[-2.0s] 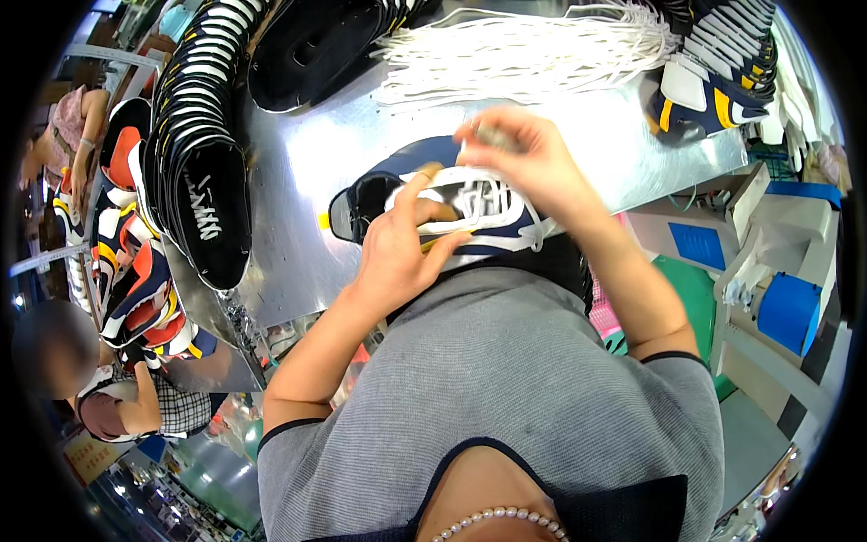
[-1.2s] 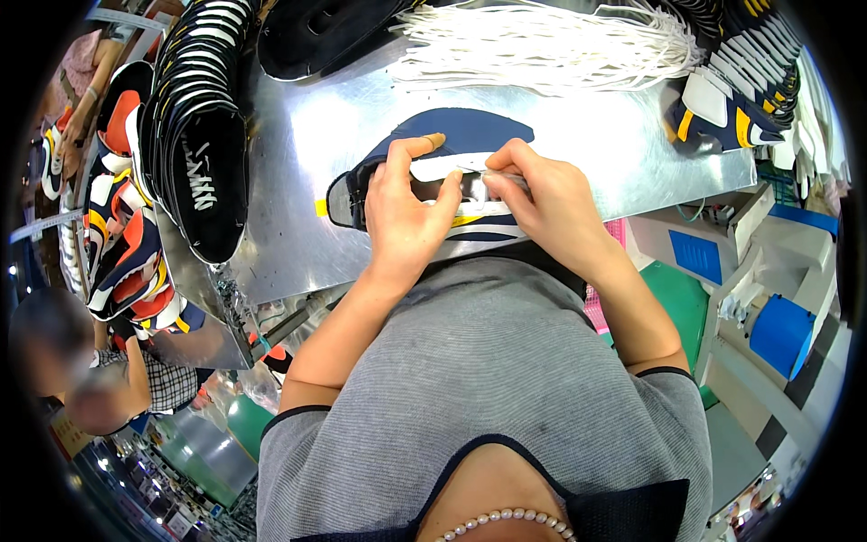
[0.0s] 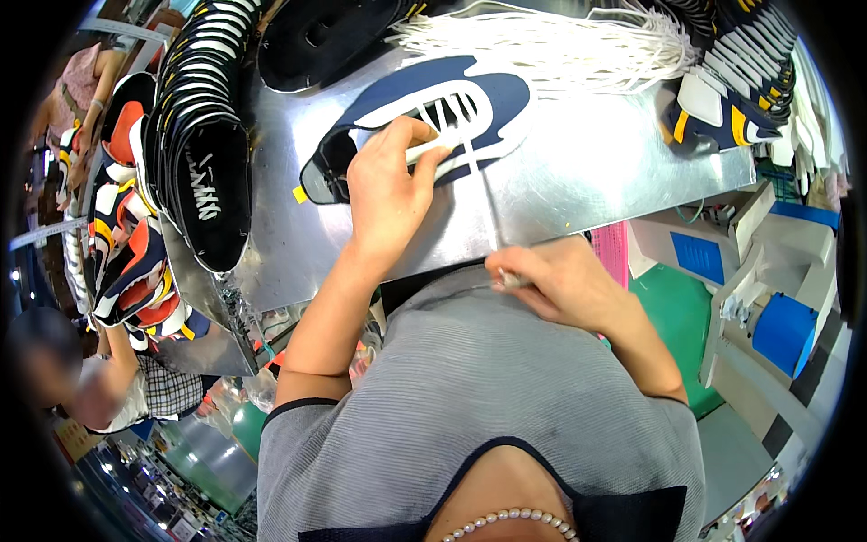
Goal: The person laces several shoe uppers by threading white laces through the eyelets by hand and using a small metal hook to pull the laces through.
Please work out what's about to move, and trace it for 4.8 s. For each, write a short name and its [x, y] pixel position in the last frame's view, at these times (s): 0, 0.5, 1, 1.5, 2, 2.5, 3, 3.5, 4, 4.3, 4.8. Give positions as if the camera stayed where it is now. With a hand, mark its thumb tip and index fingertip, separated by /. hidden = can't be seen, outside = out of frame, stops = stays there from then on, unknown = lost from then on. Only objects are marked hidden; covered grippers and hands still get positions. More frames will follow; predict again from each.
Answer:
navy, white and yellow shoe upper: [417, 130] [430, 126] [434, 163] [442, 160] [442, 158] [433, 170] [434, 183] [445, 176] [450, 181] [440, 181] [437, 181]
white shoelace: [461, 135] [479, 143] [482, 149] [494, 150] [487, 153] [474, 170] [461, 198] [486, 190] [488, 188] [474, 182] [482, 185]
small metal lacing hook: [512, 279] [505, 190] [518, 131] [535, 177] [518, 195] [618, 175] [480, 172] [493, 159] [505, 146] [514, 137] [517, 167]
left hand: [442, 148]/[424, 139] [457, 164]/[440, 148] [468, 189]/[452, 165] [483, 183]/[449, 173] [480, 192]/[455, 178] [461, 202]/[450, 196] [450, 212]/[448, 206] [466, 217]/[456, 205] [470, 213]/[462, 198] [450, 167]/[428, 128] [460, 176]/[438, 145]
right hand: [500, 289]/[497, 268] [475, 200]/[484, 207] [483, 131]/[482, 125] [513, 175]/[524, 162] [507, 195]/[517, 192] [570, 184]/[576, 167] [470, 185]/[470, 170] [699, 8]/outside [699, 37]/[694, 23] [480, 159]/[479, 157] [499, 167]/[505, 160]

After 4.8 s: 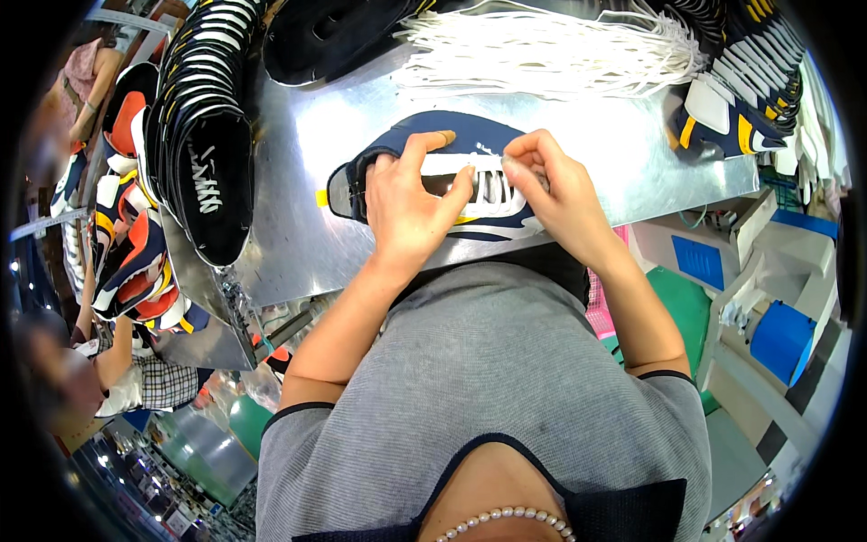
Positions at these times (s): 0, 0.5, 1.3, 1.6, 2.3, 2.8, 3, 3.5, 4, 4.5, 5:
navy, white and yellow shoe upper: [442, 179] [444, 176] [451, 178] [450, 175] [452, 172] [452, 174] [457, 174] [467, 169] [459, 152] stops
white shoelace: [488, 184] [493, 184] [500, 187] [483, 190] [496, 170] [497, 176] [501, 174] [503, 162] [486, 145] [481, 151] [489, 154]
small metal lacing hook: [523, 167] [526, 172] [531, 173] [531, 163] [532, 139] [526, 143] [530, 142] [529, 185] [560, 199] [521, 170] [516, 199]
left hand: [465, 175]/[444, 142] [462, 176]/[442, 141] [470, 172]/[440, 136] [464, 176]/[458, 145] [462, 176]/[434, 118] [465, 164]/[416, 102] [474, 171]/[436, 107] [470, 147]/[449, 112] [450, 191]/[435, 147] [470, 187]/[452, 165] [466, 185]/[449, 165]
right hand: [505, 166]/[511, 159] [503, 173]/[511, 171] [507, 175]/[513, 170] [481, 169]/[486, 158] [514, 139]/[514, 127] [510, 143]/[508, 134] [514, 143]/[513, 128] [498, 202]/[495, 191] [518, 201]/[516, 193] [483, 168]/[486, 168] [499, 196]/[505, 196]

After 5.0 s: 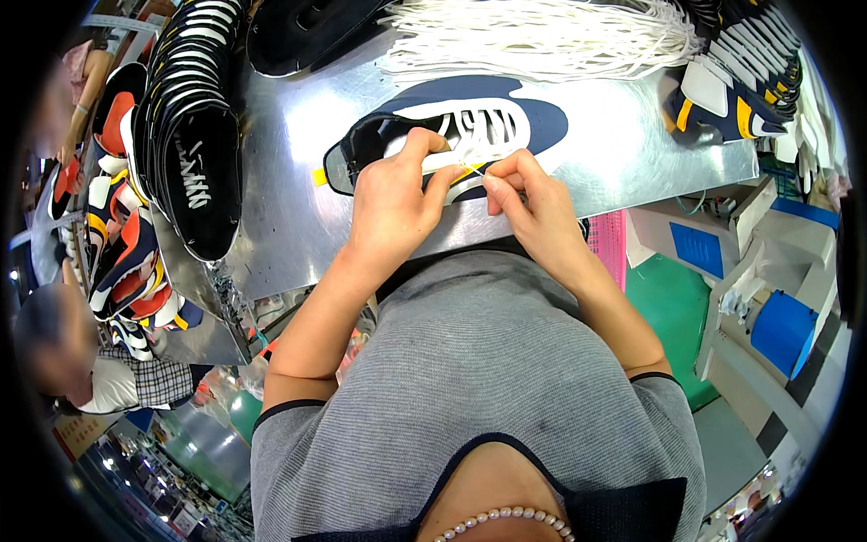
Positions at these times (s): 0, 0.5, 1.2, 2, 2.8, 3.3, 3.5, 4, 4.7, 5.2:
navy, white and yellow shoe upper: [444, 140] [440, 140] [454, 143] [339, 195] [207, 191] stops
white shoelace: [475, 137] [470, 132] [478, 133] [396, 189] [195, 194] stops
small metal lacing hook: [507, 184] [550, 171] [513, 67] [484, 110] [512, 51] [440, 77] [468, 39] [467, 83] [465, 146] [465, 152]
navy, white and yellow shoe upper: [312, 24] [312, 24] [312, 24] [312, 24] [327, 13] [311, 137] [372, 154] [380, 152] [392, 176] [387, 178]
white shoelace: hidden hidden hidden hidden hidden hidden [494, 47] [669, 231] [448, 175] [452, 188]
left hand: [455, 171]/[436, 150] [454, 179]/[436, 142] [444, 190]/[427, 146] [321, 233]/[313, 184] [280, 61]/[247, 59] [376, 188]/[365, 147] [477, 210]/[493, 180] [362, 149]/[340, 138] [408, 143]/[432, 150] [420, 149]/[430, 147]
right hand: [488, 181]/[496, 181] [529, 165]/[529, 162] [512, 77]/[506, 76] [470, 114]/[460, 109] [486, 55]/[489, 45] [441, 85]/[443, 76] [448, 49]/[455, 42] [741, 221]/[726, 216] [433, 159]/[449, 129] [440, 166]/[453, 137]

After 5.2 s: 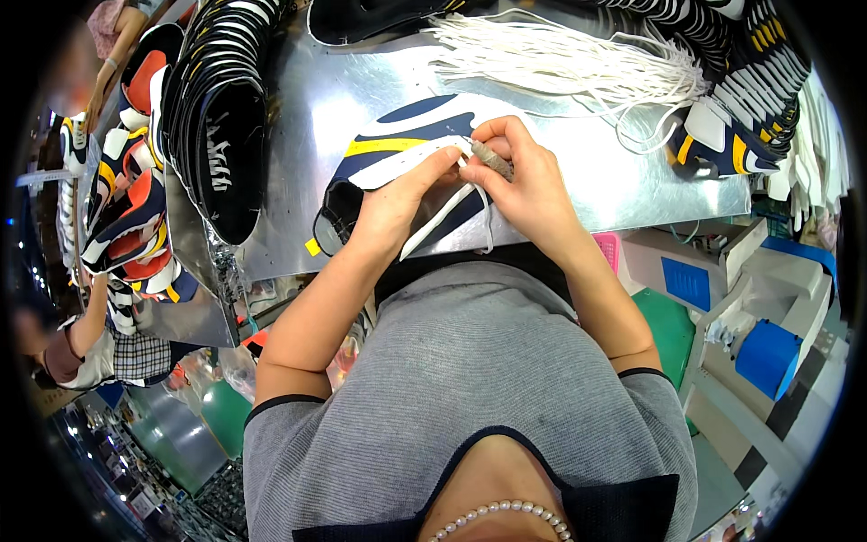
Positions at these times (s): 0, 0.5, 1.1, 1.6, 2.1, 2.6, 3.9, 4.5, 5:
small metal lacing hook: [490, 159] [512, 168] [577, 123] [540, 116] [486, 206] [564, 203] [513, 195] [479, 175] [565, 130]
navy, white and yellow shoe upper: [413, 173] [436, 165] [424, 163] [424, 141] [420, 111] [424, 167] [439, 158] [448, 164] [442, 138]
white shoelace: [474, 190] [475, 188] [465, 191] [464, 183] [460, 145] [509, 197] [482, 146] [481, 139] [490, 211]
left hand: [449, 151]/[456, 151] [460, 160]/[461, 155] [442, 164]/[443, 153] [429, 160]/[430, 154] [436, 143]/[424, 122] [446, 192]/[438, 170] [468, 159]/[449, 164] [463, 186]/[468, 169] [445, 189]/[445, 177]
right hand: [466, 168]/[481, 144] [491, 166]/[495, 163] [523, 140]/[533, 117] [498, 116]/[515, 98] [453, 215]/[458, 222] [523, 210]/[521, 193] [493, 192]/[500, 188] [477, 182]/[498, 169] [516, 139]/[543, 116]

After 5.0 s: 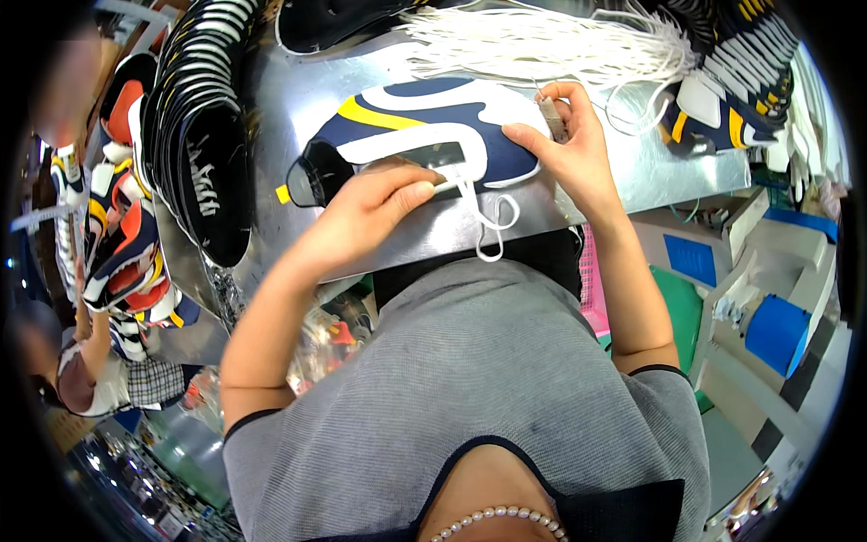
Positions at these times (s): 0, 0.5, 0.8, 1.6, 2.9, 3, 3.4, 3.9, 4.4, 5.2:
small metal lacing hook: [553, 119] [553, 138] [552, 130] [604, 127] [524, 153] [520, 151] [521, 136] [521, 117] [521, 98] [513, 194]
navy, white and yellow shoe upper: [423, 141] [421, 159] [420, 150] [474, 140] [447, 152] [451, 152] [454, 150] [451, 158] stops
white shoelace: [481, 210] [475, 211] [473, 204] [498, 160] [503, 179] [504, 179] [510, 184] [492, 160] [499, 164] [492, 163]
left hand: [432, 192]/[431, 179] [425, 169]/[427, 168] [416, 157]/[414, 153] [432, 120]/[427, 109] [473, 143]/[460, 137] [475, 146]/[464, 139] [466, 143]/[462, 167] [465, 162]/[461, 156] [459, 198]/[456, 189] [464, 187]/[442, 160]
right hand: [501, 133]/[529, 106] [509, 140]/[533, 123] [505, 140]/[531, 116] [565, 118]/[575, 107] [506, 150]/[515, 146] [506, 151]/[515, 147] [522, 132]/[522, 117] [498, 108]/[503, 101] [511, 100]/[515, 89] [504, 197]/[514, 179]

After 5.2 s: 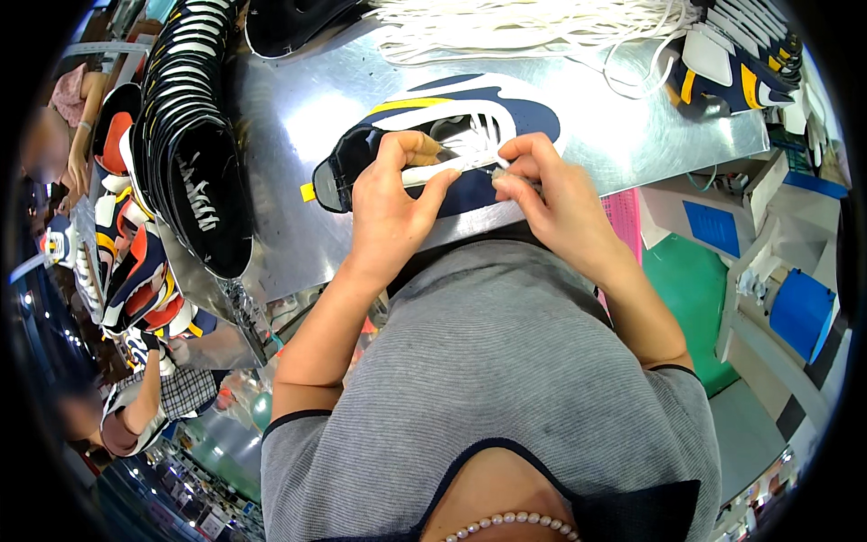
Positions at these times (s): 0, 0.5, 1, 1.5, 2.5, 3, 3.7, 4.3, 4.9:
small metal lacing hook: [507, 175] [467, 178] [456, 156] [515, 54] [486, 165] [488, 158] [473, 147] [513, 194] [527, 143]
navy, white and yellow shoe upper: [436, 146] [431, 151] [430, 168] [439, 173] [413, 177] [414, 175] [411, 169] [406, 158] [412, 113]
white shoelace: [480, 144] [462, 138] [456, 190] [471, 163] [458, 176] [458, 174] [453, 166] [445, 159] [473, 124]
left hand: [453, 173]/[425, 147] [453, 186]/[438, 166] [442, 200]/[439, 202] [450, 212]/[422, 161] [426, 165]/[397, 137] [425, 166]/[393, 139] [409, 163]/[390, 125] [416, 209]/[375, 159] [450, 162]/[431, 146]
right hand: [497, 180]/[507, 159] [456, 172]/[473, 158] [457, 172]/[447, 160] [466, 77]/[462, 52] [464, 163]/[476, 149] [468, 160]/[479, 143] [455, 145]/[462, 124] [483, 203]/[500, 185] [487, 146]/[495, 137]

